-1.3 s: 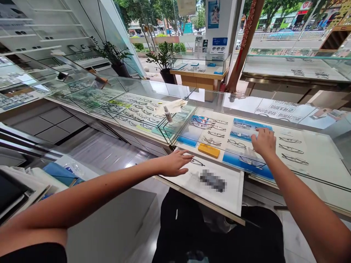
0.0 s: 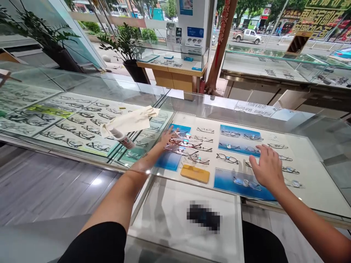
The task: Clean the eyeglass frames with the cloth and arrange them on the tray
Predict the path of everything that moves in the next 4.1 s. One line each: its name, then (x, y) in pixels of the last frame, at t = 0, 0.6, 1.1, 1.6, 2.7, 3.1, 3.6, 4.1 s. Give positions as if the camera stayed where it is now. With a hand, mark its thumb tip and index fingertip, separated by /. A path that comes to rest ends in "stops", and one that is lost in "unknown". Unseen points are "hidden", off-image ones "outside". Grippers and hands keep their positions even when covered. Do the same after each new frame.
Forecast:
thin metal eyeglasses: (195, 158) (195, 158) (195, 158) (195, 158) (187, 139) (190, 139) (203, 232) (171, 153)

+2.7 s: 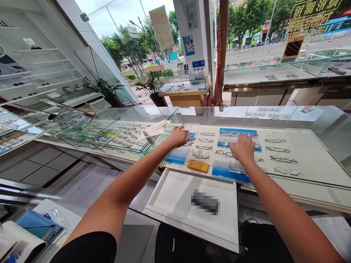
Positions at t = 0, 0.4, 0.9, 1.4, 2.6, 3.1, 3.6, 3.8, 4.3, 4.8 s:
thin metal eyeglasses: (186, 137) (185, 133) (195, 193) (179, 151) hidden hidden hidden (183, 143) hidden hidden
left hand: (188, 137)/(188, 139) (187, 136)/(190, 129) (183, 197)/(191, 193) (179, 161)/(181, 155) unknown

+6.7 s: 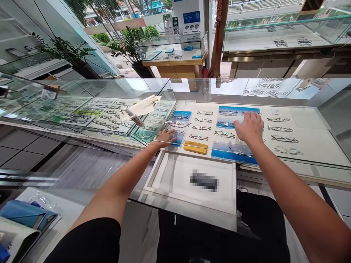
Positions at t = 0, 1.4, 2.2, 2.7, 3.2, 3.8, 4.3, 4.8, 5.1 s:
thin dark metal eyeglasses: (178, 124) (178, 125) (177, 169) (170, 142) stops
left hand: (176, 138)/(176, 133) (182, 136)/(180, 127) (177, 179)/(180, 167) (171, 150)/(172, 143) (172, 148)/(173, 143) (172, 148)/(173, 142) (172, 155)/(172, 147) (155, 204)/(144, 178) (159, 183)/(127, 174)

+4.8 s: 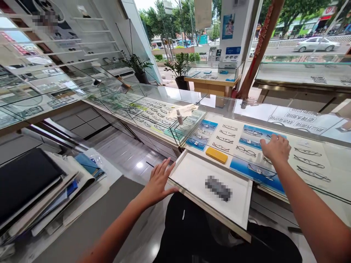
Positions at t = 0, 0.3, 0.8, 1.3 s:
white drawer with glass front: (211, 187) (213, 184) (215, 177) (216, 171)
left hand: (178, 188)/(176, 163) (183, 173)/(164, 157) (193, 162)/(185, 153) (200, 159)/(192, 146)

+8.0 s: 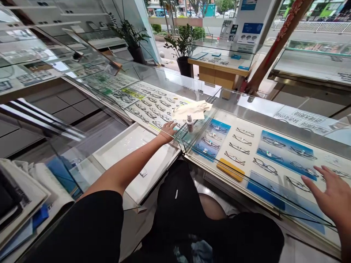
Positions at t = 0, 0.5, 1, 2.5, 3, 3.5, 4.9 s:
black-rimmed eyeglasses: (171, 134) (171, 135) (170, 168) (235, 158) stops
left hand: (174, 138)/(177, 133) (178, 135)/(177, 130) (161, 163)/(161, 166) (215, 180)/(214, 177) (167, 151)/(166, 152) (183, 136)/(186, 131) (217, 162)/(232, 154)

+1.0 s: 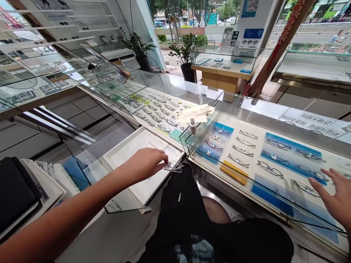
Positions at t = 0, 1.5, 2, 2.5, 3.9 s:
black-rimmed eyeglasses: (174, 168) (238, 160) stops
left hand: (166, 163)/(166, 166) (218, 180)/(217, 177) (172, 152)/(170, 153) (187, 138)/(190, 133) (219, 162)/(234, 154)

